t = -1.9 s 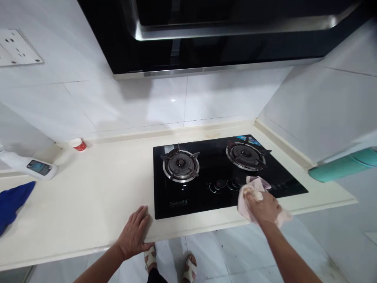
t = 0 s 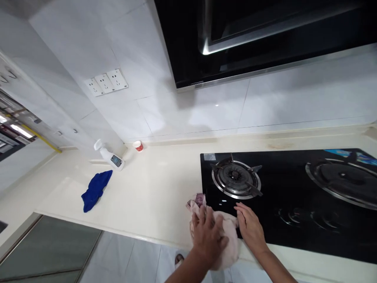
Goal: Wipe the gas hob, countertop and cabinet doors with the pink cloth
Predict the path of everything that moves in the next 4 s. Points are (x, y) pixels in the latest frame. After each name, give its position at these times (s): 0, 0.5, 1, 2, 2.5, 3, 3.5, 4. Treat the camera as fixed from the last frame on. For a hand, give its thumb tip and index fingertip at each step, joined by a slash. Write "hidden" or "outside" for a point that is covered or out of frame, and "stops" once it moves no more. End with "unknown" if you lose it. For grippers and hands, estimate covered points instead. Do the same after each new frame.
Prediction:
pink cloth: (215, 231) (186, 191) (175, 190) (155, 190) (177, 191) (137, 186) (159, 213) (149, 202)
left hand: (222, 238)/(221, 217) (193, 191)/(193, 182) unknown
right hand: (238, 214)/(233, 210) (225, 212)/(227, 203) (226, 211)/(230, 203) (225, 213)/(229, 203) (198, 191)/(201, 185) (199, 192)/(202, 186) (200, 193)/(203, 186) (203, 202)/(201, 192)

